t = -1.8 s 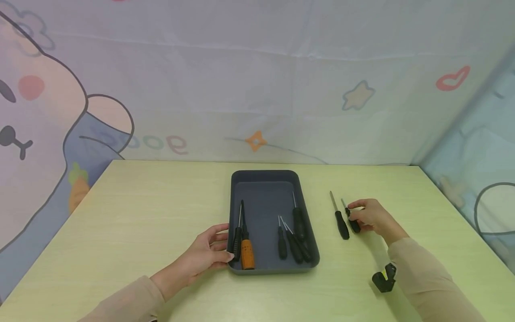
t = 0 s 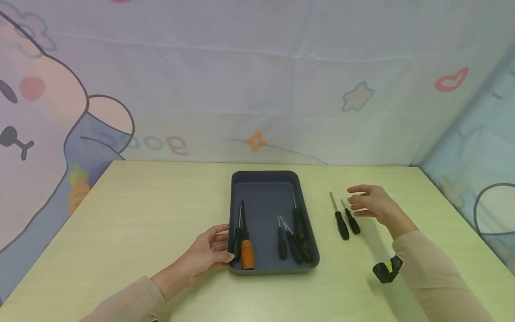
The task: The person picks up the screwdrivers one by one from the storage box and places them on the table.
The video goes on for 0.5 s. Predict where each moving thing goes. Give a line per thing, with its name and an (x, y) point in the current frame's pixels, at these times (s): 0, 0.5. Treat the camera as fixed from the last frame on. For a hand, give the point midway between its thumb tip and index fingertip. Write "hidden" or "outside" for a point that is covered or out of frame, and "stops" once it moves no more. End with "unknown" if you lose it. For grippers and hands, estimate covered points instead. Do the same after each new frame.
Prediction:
right hand: (339, 193) (322, 192)

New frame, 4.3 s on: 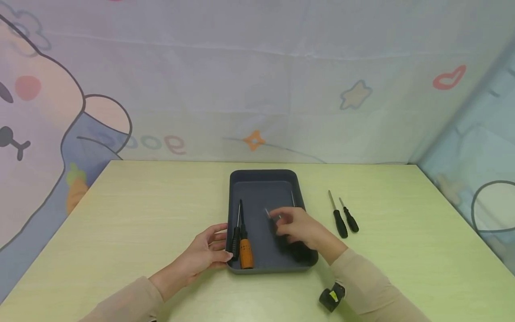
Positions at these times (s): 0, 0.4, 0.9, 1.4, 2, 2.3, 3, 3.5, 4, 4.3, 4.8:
small black screwdriver: (276, 229) (280, 223) (290, 216) (307, 212) (327, 208) (335, 206) (352, 204) (358, 204) (363, 208) (364, 213) (364, 218)
right hand: (271, 220) (277, 213) (287, 206) (301, 202) (319, 198) (327, 196) (345, 195) (351, 196) (354, 200) (353, 205) (351, 213)

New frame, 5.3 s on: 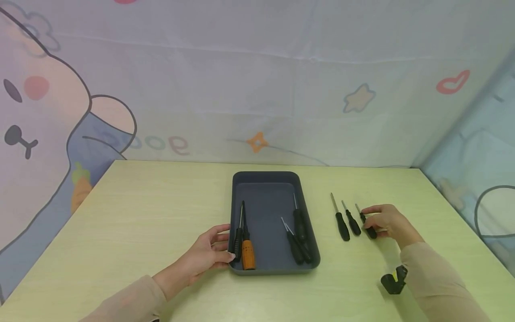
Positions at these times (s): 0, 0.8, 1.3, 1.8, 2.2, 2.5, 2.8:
right hand: (355, 217) (355, 216) (357, 208) (346, 198) (334, 196) (327, 198) (317, 198)

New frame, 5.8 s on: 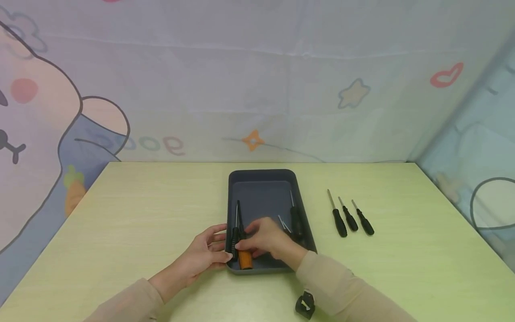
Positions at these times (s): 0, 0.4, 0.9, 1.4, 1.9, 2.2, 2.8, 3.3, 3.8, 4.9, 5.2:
orange-handled screwdriver: (243, 239) (242, 239) (242, 238) (244, 238) (244, 238) (245, 237) (249, 232) (256, 221) (272, 211) (309, 202) (316, 203)
right hand: (240, 235) (239, 237) (241, 236) (242, 234) (242, 234) (242, 232) (246, 228) (253, 219) (269, 207) (303, 200) (310, 201)

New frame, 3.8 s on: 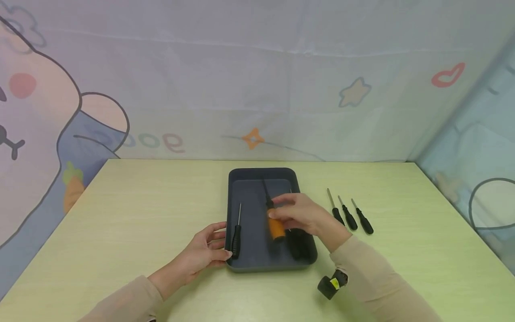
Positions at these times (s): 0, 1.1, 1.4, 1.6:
orange-handled screwdriver: (272, 209) (309, 201) (316, 202) (320, 205)
right hand: (269, 206) (303, 199) (310, 200) (314, 202)

